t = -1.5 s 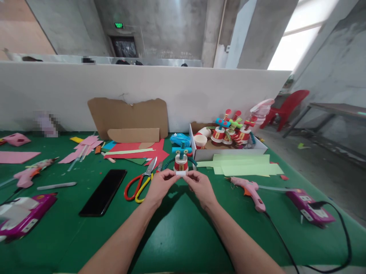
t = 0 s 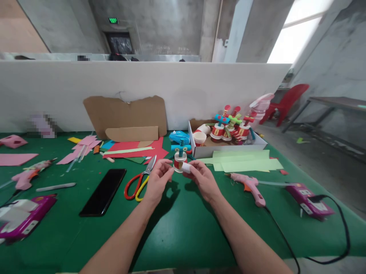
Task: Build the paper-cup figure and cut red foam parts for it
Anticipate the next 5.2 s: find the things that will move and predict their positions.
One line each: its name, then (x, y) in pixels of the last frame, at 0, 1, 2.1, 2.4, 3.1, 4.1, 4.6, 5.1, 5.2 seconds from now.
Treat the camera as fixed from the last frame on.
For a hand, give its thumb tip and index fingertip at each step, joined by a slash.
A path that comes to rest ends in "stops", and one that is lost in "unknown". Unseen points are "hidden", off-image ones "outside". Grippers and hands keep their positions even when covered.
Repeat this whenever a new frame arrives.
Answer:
pink hot glue gun: (249, 184) (249, 184) (249, 184) (249, 184) (249, 184) (249, 184) (249, 184) (254, 178) (252, 177)
left hand: (177, 168)/(173, 165) (182, 173)/(184, 171) (183, 174)/(184, 173) (183, 174)/(183, 173) (181, 170)/(180, 170) (182, 173)/(181, 171) (184, 176)/(183, 174) stops
right hand: (189, 166)/(189, 165) (184, 172)/(186, 172) (184, 172)/(185, 173) (183, 174)/(186, 177) (184, 171)/(185, 171) (187, 175)/(192, 169) (262, 193)/(265, 196) (255, 189)/(257, 188) (251, 194)/(250, 191)

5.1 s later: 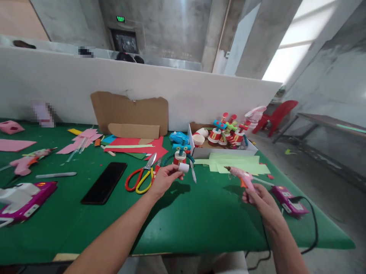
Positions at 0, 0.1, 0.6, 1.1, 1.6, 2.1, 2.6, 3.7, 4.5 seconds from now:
pink hot glue gun: (244, 177) (243, 175) (216, 175) (209, 176) stops
right hand: (244, 187)/(246, 187) (241, 189)/(240, 188) (215, 184)/(213, 180) (209, 184)/(205, 180) (208, 184)/(205, 181) (210, 183)/(206, 180) (210, 183)/(206, 176) (209, 182)/(206, 178) (211, 182)/(208, 179)

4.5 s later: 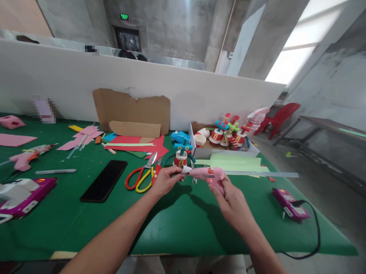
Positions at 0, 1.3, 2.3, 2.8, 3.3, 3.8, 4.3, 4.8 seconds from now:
small white paper roll: (186, 170) (186, 170) (179, 164) (175, 160) (178, 162) stops
pink hot glue gun: (211, 175) (214, 176) (245, 185) stops
left hand: (186, 175)/(185, 177) (185, 174)/(185, 174) (182, 167)/(181, 167) (178, 163)/(177, 162) (181, 165)/(180, 165) (182, 165)/(179, 166) (180, 165)/(177, 164) (180, 164)/(176, 165)
right hand: (213, 184)/(209, 180) (215, 185)/(213, 180) (245, 191)/(248, 198) (186, 155)/(182, 160) (178, 166)/(180, 165) (180, 165)/(181, 165) stops

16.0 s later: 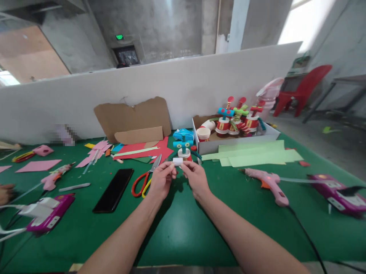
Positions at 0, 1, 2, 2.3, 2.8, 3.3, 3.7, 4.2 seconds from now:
small white paper roll: (178, 161) (179, 161) (179, 160) (182, 160) (185, 160) (186, 161) (185, 166) (186, 165)
scissors with red and yellow handles: (148, 176) (148, 176) (148, 176) (148, 176) (148, 176) (150, 177) (152, 174) (141, 171)
left hand: (177, 164)/(175, 165) (178, 166)/(178, 164) (178, 163)/(180, 162) (181, 165)/(183, 164) (180, 166)/(182, 162) (151, 171)/(149, 173) (151, 182)/(150, 178) (134, 187)/(135, 170)
right hand: (180, 164)/(178, 164) (182, 166)/(181, 162) (176, 170)/(180, 158) (180, 165)/(182, 156) (183, 163)/(188, 155) (187, 158)/(186, 158) (186, 161)/(185, 163) (187, 160)/(184, 161)

